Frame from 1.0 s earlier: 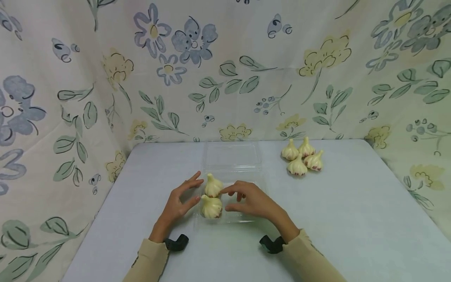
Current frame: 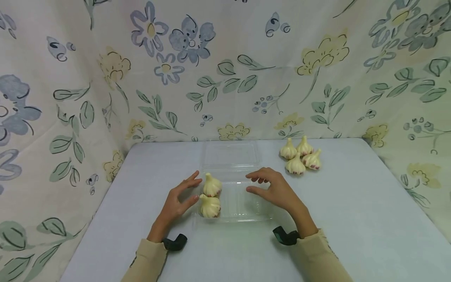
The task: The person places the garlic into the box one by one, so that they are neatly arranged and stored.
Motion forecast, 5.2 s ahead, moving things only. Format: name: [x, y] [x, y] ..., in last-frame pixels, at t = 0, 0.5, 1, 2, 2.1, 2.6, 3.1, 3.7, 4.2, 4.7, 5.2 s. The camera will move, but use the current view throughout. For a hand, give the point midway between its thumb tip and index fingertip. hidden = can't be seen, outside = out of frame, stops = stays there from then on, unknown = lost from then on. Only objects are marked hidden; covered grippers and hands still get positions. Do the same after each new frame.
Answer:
white garlic bulb: [295, 165] [295, 165] [295, 165] [295, 165] [295, 165] [295, 165] [294, 166] [294, 167] [291, 165] [287, 163] [280, 162]
right hand: [246, 186] [260, 175] [279, 165] [300, 165] [299, 166] [298, 166] [296, 167] [295, 167] [293, 165] [288, 163] [282, 162]

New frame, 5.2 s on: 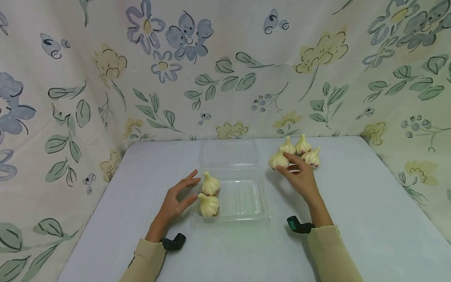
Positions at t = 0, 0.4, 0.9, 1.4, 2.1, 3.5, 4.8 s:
white garlic bulb: [279, 161] [274, 161] [268, 161] [260, 164] [248, 169] [236, 181] [232, 186]
right hand: [280, 160] [276, 160] [271, 161] [262, 164] [249, 170] [237, 182] [232, 188]

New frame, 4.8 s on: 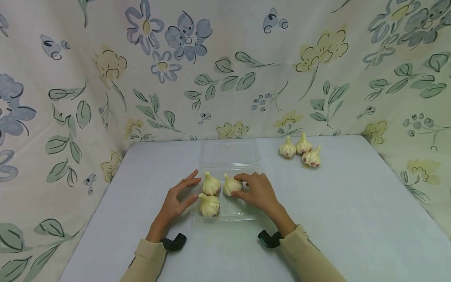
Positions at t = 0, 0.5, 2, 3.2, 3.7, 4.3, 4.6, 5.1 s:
right hand: [232, 188] [231, 188] [234, 186] [262, 168] [279, 164] [302, 163] [312, 165] [317, 165]

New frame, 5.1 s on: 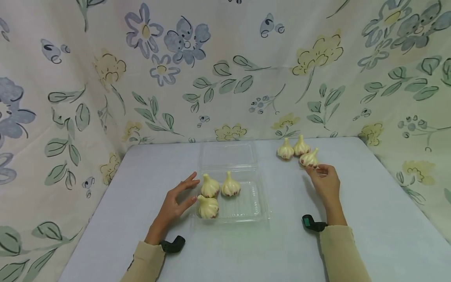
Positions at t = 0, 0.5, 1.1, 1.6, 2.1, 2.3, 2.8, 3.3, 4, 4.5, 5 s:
white garlic bulb: [309, 159] [309, 159] [309, 159] [309, 160] [309, 162] [305, 163] [292, 167] [280, 168] [254, 178] [240, 190] [233, 195]
right hand: [315, 166] [315, 162] [311, 161] [311, 162] [312, 163] [307, 164] [295, 169] [281, 171] [257, 184] [241, 194] [235, 199]

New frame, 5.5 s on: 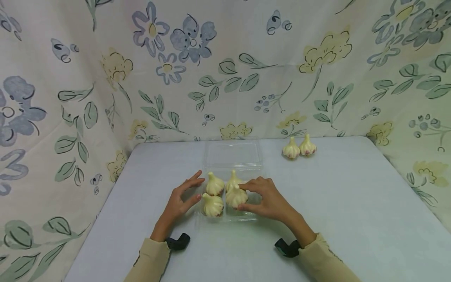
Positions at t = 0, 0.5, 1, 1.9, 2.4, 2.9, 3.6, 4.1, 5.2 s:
right hand: [237, 201] [237, 203] [236, 205] [235, 205] [235, 205] [236, 204] [240, 192] [259, 175] [284, 169]

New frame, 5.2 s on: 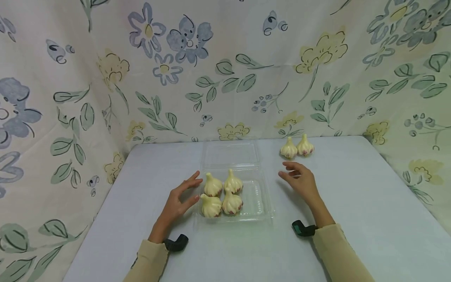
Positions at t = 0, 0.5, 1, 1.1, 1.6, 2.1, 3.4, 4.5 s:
right hand: [281, 169] [284, 169] [292, 166] [295, 165] [306, 161] [312, 155] [305, 146] [309, 148]

